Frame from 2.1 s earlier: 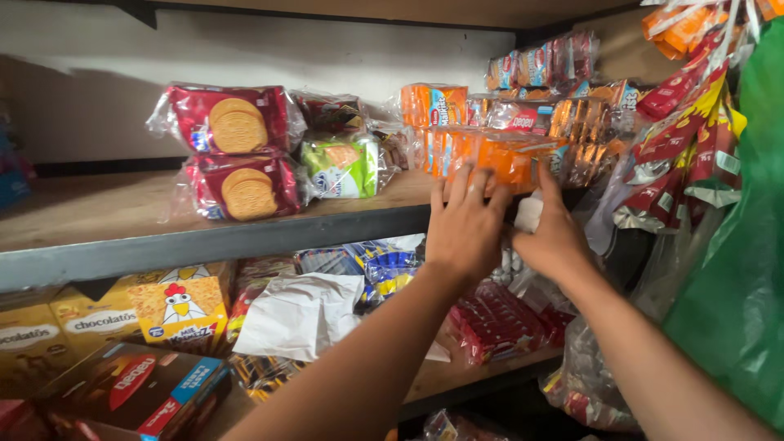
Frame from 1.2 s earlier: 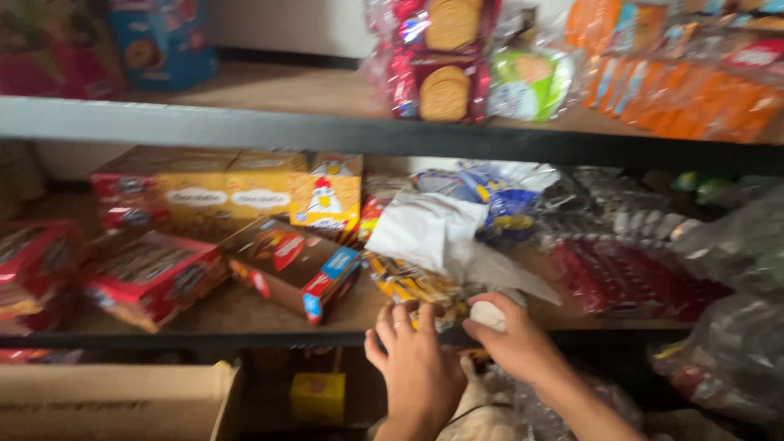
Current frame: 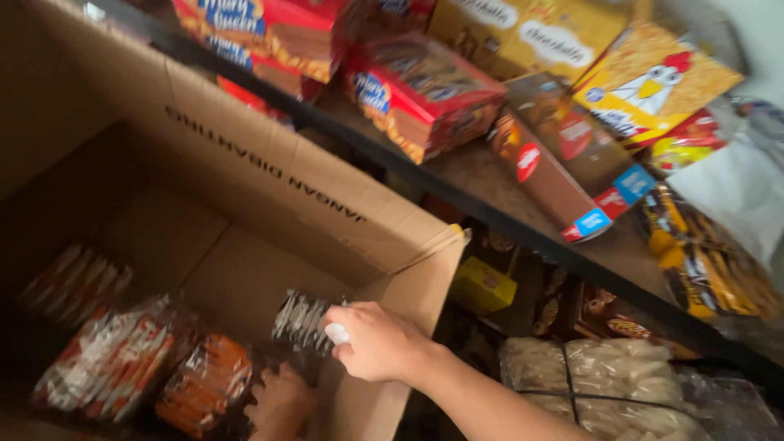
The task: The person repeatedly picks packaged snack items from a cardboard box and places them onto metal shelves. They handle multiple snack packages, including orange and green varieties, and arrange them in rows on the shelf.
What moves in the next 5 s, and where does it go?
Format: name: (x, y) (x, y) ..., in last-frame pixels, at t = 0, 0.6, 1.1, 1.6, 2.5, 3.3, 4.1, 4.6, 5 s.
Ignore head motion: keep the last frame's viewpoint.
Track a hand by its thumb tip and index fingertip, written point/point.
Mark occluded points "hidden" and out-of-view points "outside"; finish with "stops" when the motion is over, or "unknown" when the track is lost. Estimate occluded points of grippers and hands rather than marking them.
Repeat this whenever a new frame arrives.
crumpled white tissue: (337, 332) (333, 336) (339, 311) (369, 275) (553, 267) outside outside outside outside
brown Roma Malkist cracker pack: (284, 371) (280, 410) (288, 387) (305, 245) (538, 159) outside outside outside outside
left hand: (313, 389)/(284, 367) (251, 392)/(252, 411) (273, 384)/(266, 375) (261, 229)/(285, 229) (458, 141)/(472, 138) outside outside outside outside
right hand: (340, 349)/(331, 331) (321, 354)/(324, 338) (331, 321)/(328, 309) (357, 281)/(355, 263) (606, 213)/(525, 214) outside outside outside outside

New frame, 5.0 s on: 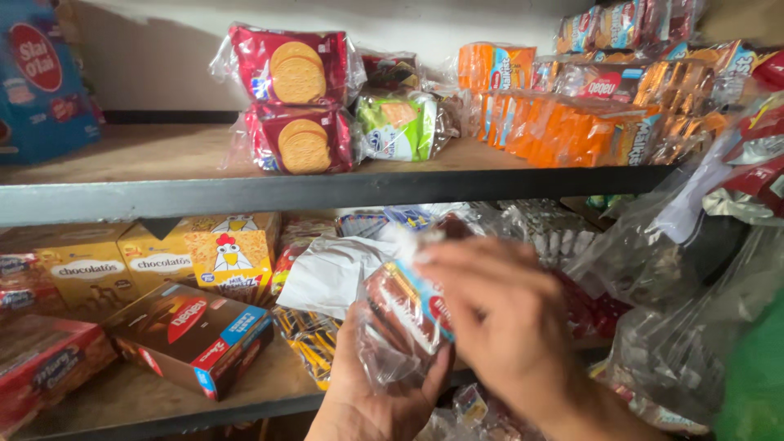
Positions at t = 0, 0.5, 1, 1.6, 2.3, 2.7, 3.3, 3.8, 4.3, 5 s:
crumpled white tissue: (410, 246) (445, 268) (523, 225) (409, 241) (371, 274) (582, 162) (627, 124) (638, 126) (686, 82) (643, 56)
brown Roma Malkist cracker pack: (410, 306) (425, 288) (427, 301) (406, 307) (401, 316) (492, 222) (540, 125) (550, 90) (603, 51) (564, 36)
green and white cracker pack: (397, 127) (397, 127) (397, 127) (397, 127) (397, 127) (397, 127) (397, 127) (421, 122) (491, 130) (438, 129)
left hand: (355, 311)/(393, 303) (375, 295)/(408, 280) (377, 284)/(420, 270) (439, 337)/(377, 273) (433, 335)/(388, 269) (471, 239)/(420, 139) (507, 71)/(518, 86) (425, 123)/(410, 82) (470, 131)/(487, 119) (423, 130)/(431, 112)
right hand: (450, 277)/(428, 267) (464, 310)/(451, 294) (532, 242)/(526, 224) (441, 269)/(426, 246) (422, 306)/(396, 283) (609, 175)/(593, 148) (516, 190)/(630, 69) (577, 109)/(593, 75) (631, 55)/(650, 29) (590, 30)/(600, 16)

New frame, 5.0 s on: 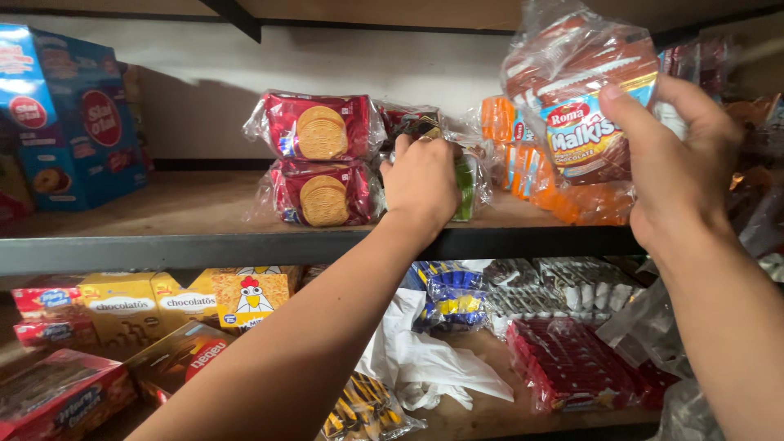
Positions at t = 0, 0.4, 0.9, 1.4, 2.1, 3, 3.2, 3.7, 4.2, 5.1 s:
crumpled white tissue: (669, 120) (636, 134) (601, 154) (637, 84) (587, 92) (596, 100) (592, 106) (564, 131) (365, 320) outside
brown Roma Malkist cracker pack: (582, 100) (552, 131) (532, 167) (562, 107) (548, 119) (547, 118) (548, 120) (541, 125) (541, 125) hidden
green and white cracker pack: (456, 186) (444, 183) (400, 186) (420, 180) (398, 183) (393, 184) (394, 181) (418, 182) stops
left hand: (441, 186)/(449, 168) (428, 169)/(428, 160) (435, 175)/(428, 141) (443, 189)/(436, 135) (455, 187)/(443, 145) (452, 193)/(445, 151) (469, 184)/(467, 141) (485, 255)/(495, 227) (326, 379)/(318, 369) outside
right hand: (609, 95)/(619, 81) (570, 126)/(592, 104) (539, 174)/(559, 131) (587, 87)/(591, 77) (557, 117)/(564, 90) (561, 144)/(572, 93) (569, 133)/(577, 89) (523, 154)/(521, 123) (333, 341)/(319, 326) outside

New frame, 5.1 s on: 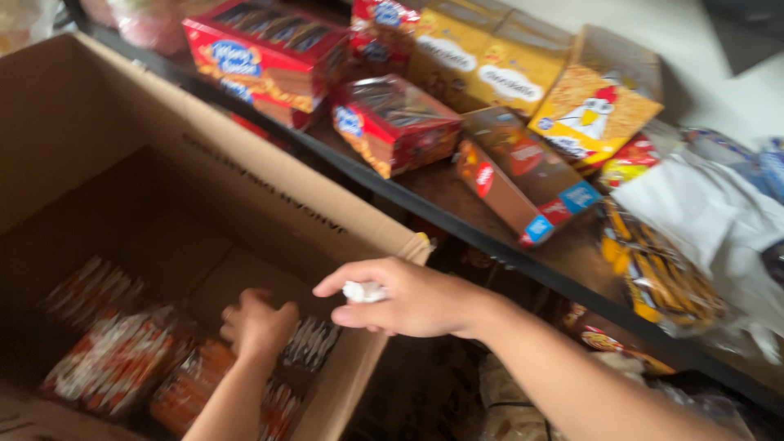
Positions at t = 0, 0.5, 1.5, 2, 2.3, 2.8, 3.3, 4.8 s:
crumpled white tissue: (363, 292) (258, 298) (310, 306) (338, 244) (385, 236) (549, 284) outside outside
orange and white striped snack pack: (116, 355) (109, 332) (102, 316) (226, 224) (169, 144) hidden hidden hidden
left hand: (292, 306)/(262, 293) (125, 344)/(148, 340) (136, 325)/(147, 318) (216, 271)/(230, 273) (240, 212)/(259, 215) (420, 153)/(398, 92) (592, 156)/(558, 115) outside/(709, 213)
right hand: (341, 321)/(324, 303) (237, 314)/(236, 314) (295, 316)/(293, 318) (326, 203)/(325, 224) (367, 194)/(363, 188) (549, 259)/(548, 230) (771, 174)/outside outside

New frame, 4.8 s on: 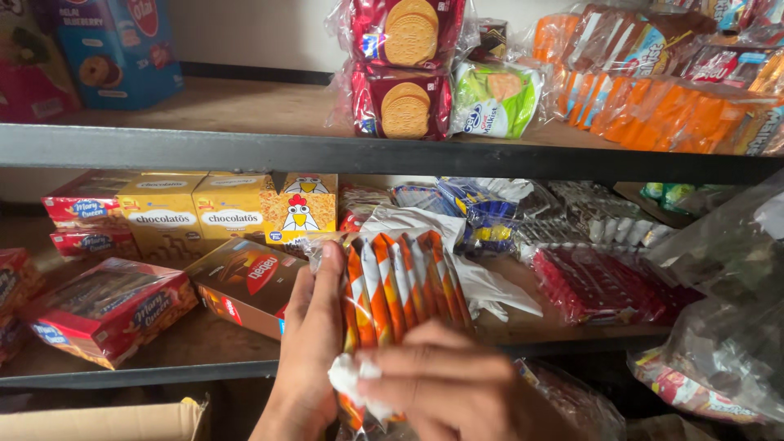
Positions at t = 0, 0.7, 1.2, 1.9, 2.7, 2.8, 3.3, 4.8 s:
crumpled white tissue: (356, 380) hidden hidden (469, 263) (454, 152) (412, 112) (322, 88) (320, 94)
orange and white striped snack pack: (398, 306) (431, 314) (471, 308) (470, 321) (319, 209) (236, 103) (259, 84) (304, 86)
left hand: (324, 243)/(326, 263) (349, 248)/(417, 240) (388, 253)/(438, 275) (458, 301)/(432, 260) (238, 178)/(229, 125) (117, 53)/(89, 15) (231, 7)/(180, 54) (322, 66)/(322, 54)
right hand: (387, 387)/(354, 380) (514, 262)/(474, 281) (506, 353)/(497, 292) (505, 299)/(482, 265) (474, 179)/(463, 144) (433, 143)/(421, 111) (340, 102)/(326, 81) (341, 105)/(324, 85)

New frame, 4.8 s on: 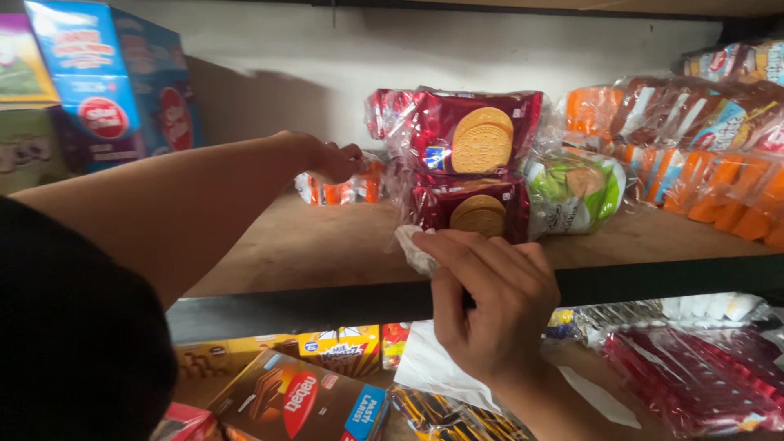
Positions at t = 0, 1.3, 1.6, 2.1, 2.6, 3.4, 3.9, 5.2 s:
crumpled white tissue: (415, 247) (443, 278) (449, 279) (456, 253) outside outside outside outside
left hand: (369, 167)/(363, 151) (365, 205)/(349, 156) (376, 177)/(353, 142) (247, 418)/(180, 356) outside outside outside outside
right hand: (445, 259)/(422, 237) (467, 280)/(448, 271) (481, 287)/(457, 277) (506, 270)/(477, 260) outside outside outside outside

